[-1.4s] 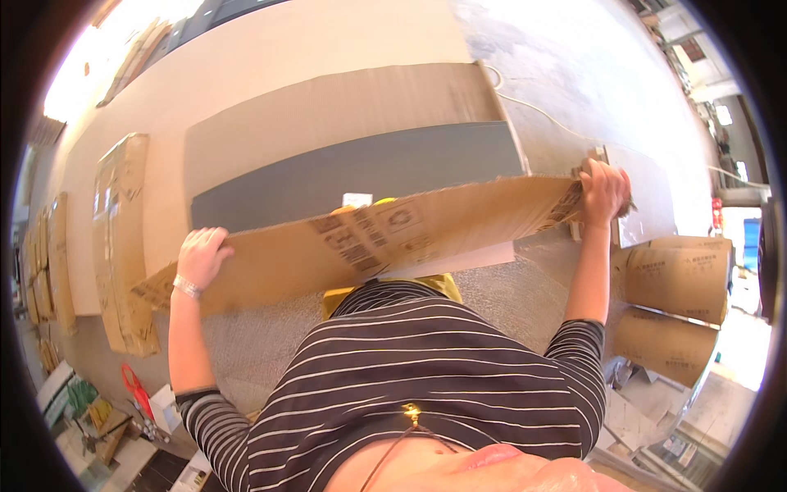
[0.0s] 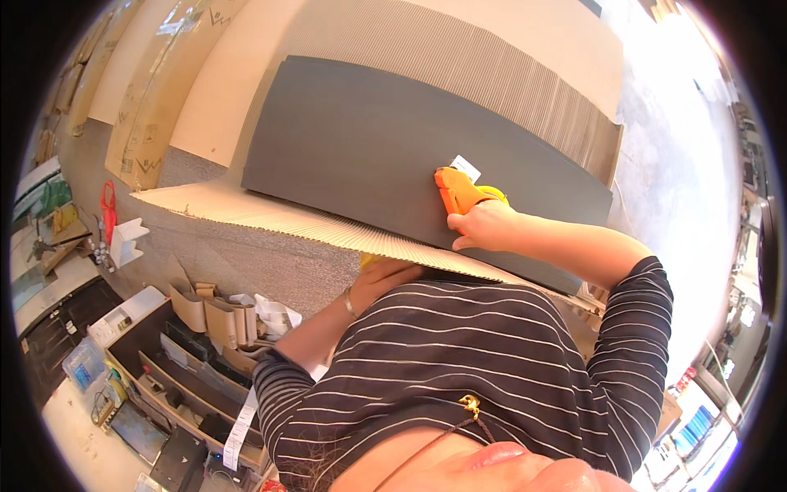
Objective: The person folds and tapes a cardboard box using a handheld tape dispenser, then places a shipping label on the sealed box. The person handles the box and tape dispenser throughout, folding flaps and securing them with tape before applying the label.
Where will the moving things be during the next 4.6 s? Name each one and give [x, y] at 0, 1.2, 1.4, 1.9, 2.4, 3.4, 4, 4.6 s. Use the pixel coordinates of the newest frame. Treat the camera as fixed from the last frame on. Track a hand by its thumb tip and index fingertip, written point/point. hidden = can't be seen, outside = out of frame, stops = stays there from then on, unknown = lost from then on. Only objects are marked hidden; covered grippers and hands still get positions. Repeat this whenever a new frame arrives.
long brown cardboard box: [393, 203] [390, 163] [400, 162] [462, 160] [465, 163] [410, 138] [403, 129] [419, 144]
orange tape dispenser: [465, 197] [592, 242] [592, 242] [588, 246] [600, 252] [539, 26] stops
left hand: [409, 286]/[420, 265] [302, 145]/[286, 121] [272, 136]/[250, 119] [490, 243]/[508, 225] [485, 243]/[503, 228] [491, 231]/[511, 215] [462, 194]/[462, 162] [466, 151]/[474, 132]
right hand: [460, 243]/[461, 231] [571, 249]/[577, 243] [573, 250]/[578, 244] [566, 260]/[576, 248] [590, 265]/[598, 253] [498, 42]/[503, 30] [530, 77]/[521, 68] [487, 163]/[486, 159]

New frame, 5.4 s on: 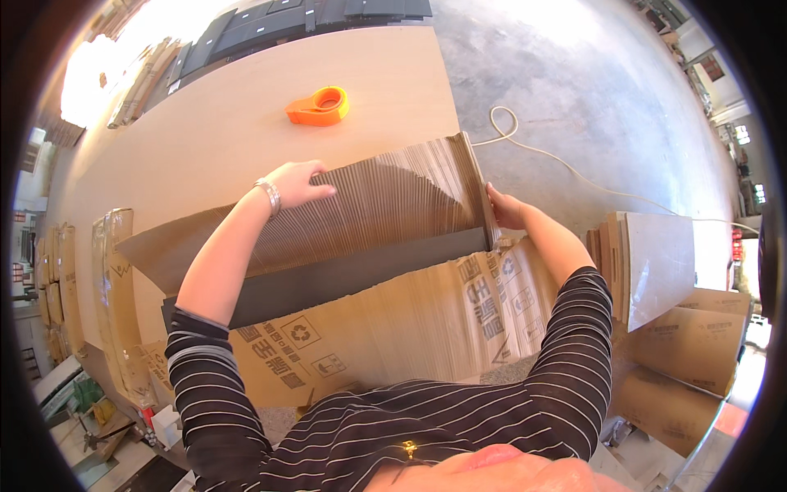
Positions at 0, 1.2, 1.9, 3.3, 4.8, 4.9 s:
long brown cardboard box: [350, 289] [373, 304] [324, 330] [294, 311] [341, 301] [323, 303]
left hand: [332, 193]/[322, 173] [293, 248]/[286, 244] [326, 300]/[328, 298] [371, 328]/[356, 302] [277, 296]/[263, 271] [290, 326]/[276, 298]
right hand: [486, 182]/[473, 198] [511, 224]/[510, 215] [412, 335]/[403, 305] [437, 222]/[444, 195] [356, 266]/[363, 242] [361, 255]/[370, 234]

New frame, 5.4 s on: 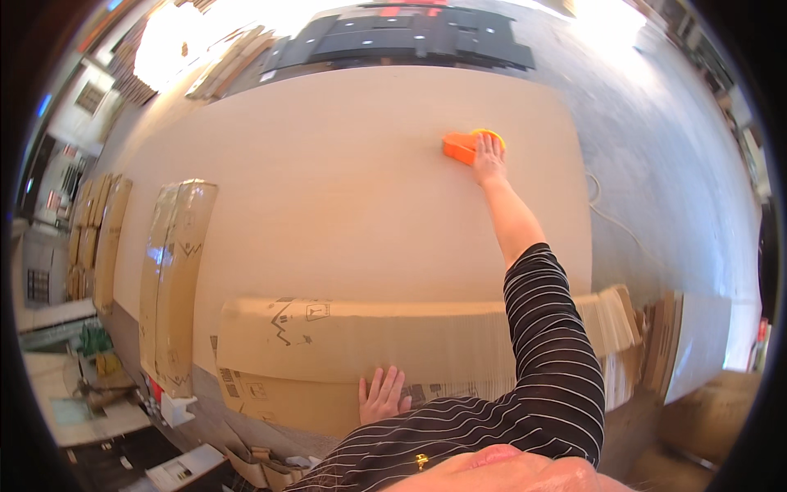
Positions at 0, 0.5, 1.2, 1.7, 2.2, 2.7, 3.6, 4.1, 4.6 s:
long brown cardboard box: [418, 357] [410, 370] [406, 373] [386, 367] [355, 366] [357, 378] [414, 349] [376, 359] [357, 372]
orange tape dispenser: [472, 148] [536, 253] [474, 474] [458, 485] [321, 325] [319, 476] [510, 488] [409, 454] [250, 414]
left hand: [406, 397]/[400, 375] [416, 388]/[406, 364] [432, 377]/[418, 348] [396, 356]/[393, 342] [300, 350]/[300, 341] [307, 352]/[306, 341] [515, 303]/[502, 283] [281, 322]/[268, 303] [267, 322]/[266, 304]
right hand: [478, 157]/[480, 135] [547, 244]/[556, 225] [489, 452]/[501, 433] [462, 458]/[470, 446] [318, 293]/[336, 285] [351, 462]/[363, 449] [533, 477]/[543, 454] [467, 417]/[447, 395] [286, 387]/[277, 373]

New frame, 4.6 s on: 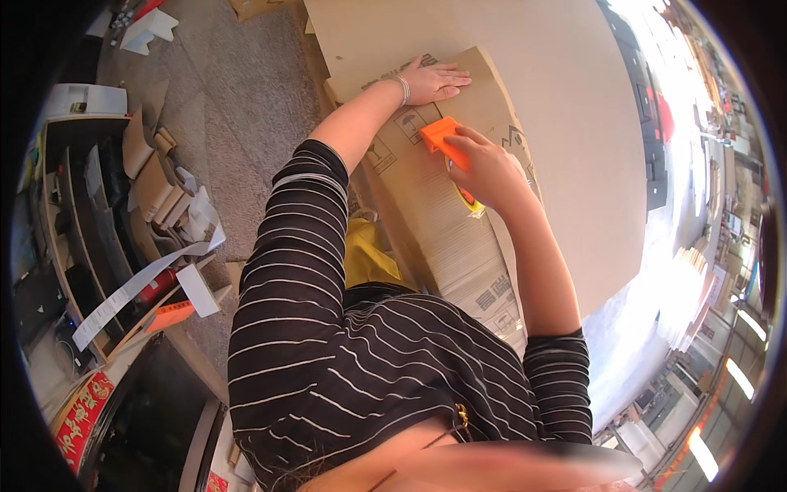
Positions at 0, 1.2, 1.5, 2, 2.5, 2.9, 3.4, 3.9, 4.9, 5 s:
long brown cardboard box: [449, 209] [483, 287] [479, 265] [482, 262] [465, 241] [492, 269] [487, 270] [448, 276] [415, 290] [419, 287]
orange tape dispenser: [455, 160] [544, 396] [524, 393] [541, 418] [505, 307] [487, 256] stops
left hand: [457, 92]/[466, 81] [525, 286]/[541, 262] [535, 361]/[549, 348] [518, 250]/[535, 230] [435, 50]/[429, 29] [412, 229]/[387, 197] [460, 134]/[442, 108] [399, 225]/[397, 221] [323, 315]/[324, 305] [321, 311]/[322, 300]
right hand: [460, 169]/[454, 144] [539, 401]/[537, 387] [523, 385]/[524, 375] [535, 412]/[546, 409] [468, 328]/[481, 315] [554, 327]/[555, 325] [504, 348]/[512, 348] [441, 350]/[458, 357] [389, 358]/[392, 361] [388, 359]/[394, 360]

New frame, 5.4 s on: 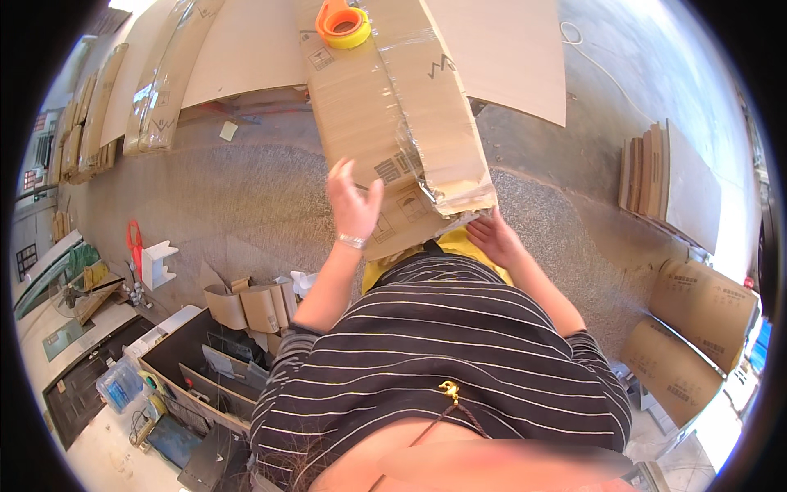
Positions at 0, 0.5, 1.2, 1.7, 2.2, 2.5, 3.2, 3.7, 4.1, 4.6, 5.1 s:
long brown cardboard box: [393, 111] [398, 111] [387, 96] [384, 93] [384, 106] [387, 105] [389, 103] [390, 97] [388, 88] [364, 87] [353, 118]
orange tape dispenser: [342, 25] [342, 25] [342, 25] [342, 25] [342, 25] [342, 25] [342, 25] [342, 25] [342, 25] [348, 19] [400, 176]
left hand: [383, 185]/[359, 163] [453, 192]/[460, 158] [453, 183]/[467, 156] [431, 170]/[413, 135] [367, 204]/[365, 202] [372, 198]/[366, 193] [379, 191]/[370, 190] [355, 212]/[363, 199] [357, 206]/[358, 192] [349, 201]/[344, 203] [394, 230]/[405, 203]
right hand: [494, 202]/[475, 209] [483, 200]/[469, 192] [465, 174]/[472, 176] [467, 172]/[478, 169] [468, 177]/[486, 172] [474, 176]/[497, 163] [473, 174]/[474, 170] [481, 176]/[477, 176] [493, 164]/[484, 172] [335, 26]/[329, 10] [427, 133]/[407, 156]

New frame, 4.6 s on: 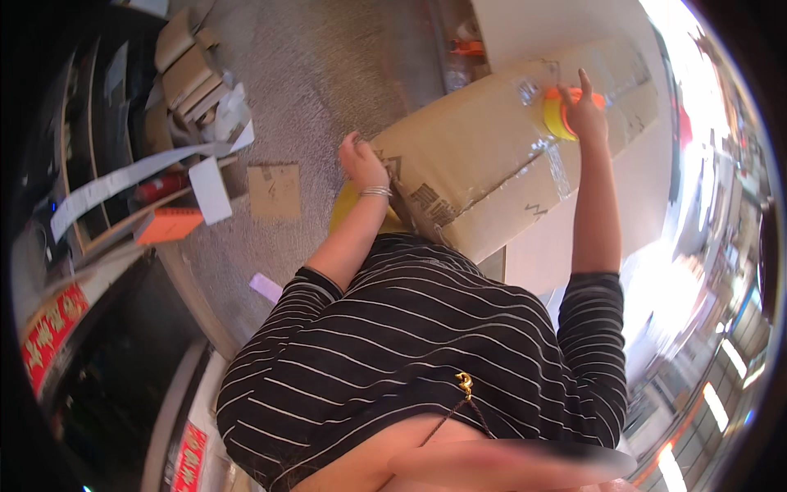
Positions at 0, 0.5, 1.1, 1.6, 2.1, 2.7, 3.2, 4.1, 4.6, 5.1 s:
long brown cardboard box: [510, 154] [485, 163] [498, 157] [501, 147] [501, 144] [501, 144] [497, 157] [480, 207] [485, 161] [495, 153]
orange tape dispenser: [571, 112] [416, 242] [435, 178] [531, 122] [428, 289] [469, 283] [553, 211] [447, 320] [455, 169] [503, 132]
left hand: [361, 141]/[355, 133] [354, 209]/[385, 206] [377, 157]/[383, 152] [404, 138]/[415, 139] [376, 213]/[400, 212] [391, 211]/[391, 202] [419, 183]/[421, 175] [414, 212]/[460, 219] [370, 155]/[378, 151] [365, 135]/[370, 132]
right hand: [561, 97]/[577, 88] [480, 236]/[454, 226] [501, 185]/[468, 141] [529, 144]/[515, 118] [477, 278]/[452, 242] [512, 270]/[493, 231] [564, 198]/[563, 177] [500, 299]/[473, 264] [509, 167]/[480, 125] [519, 130]/[519, 115]

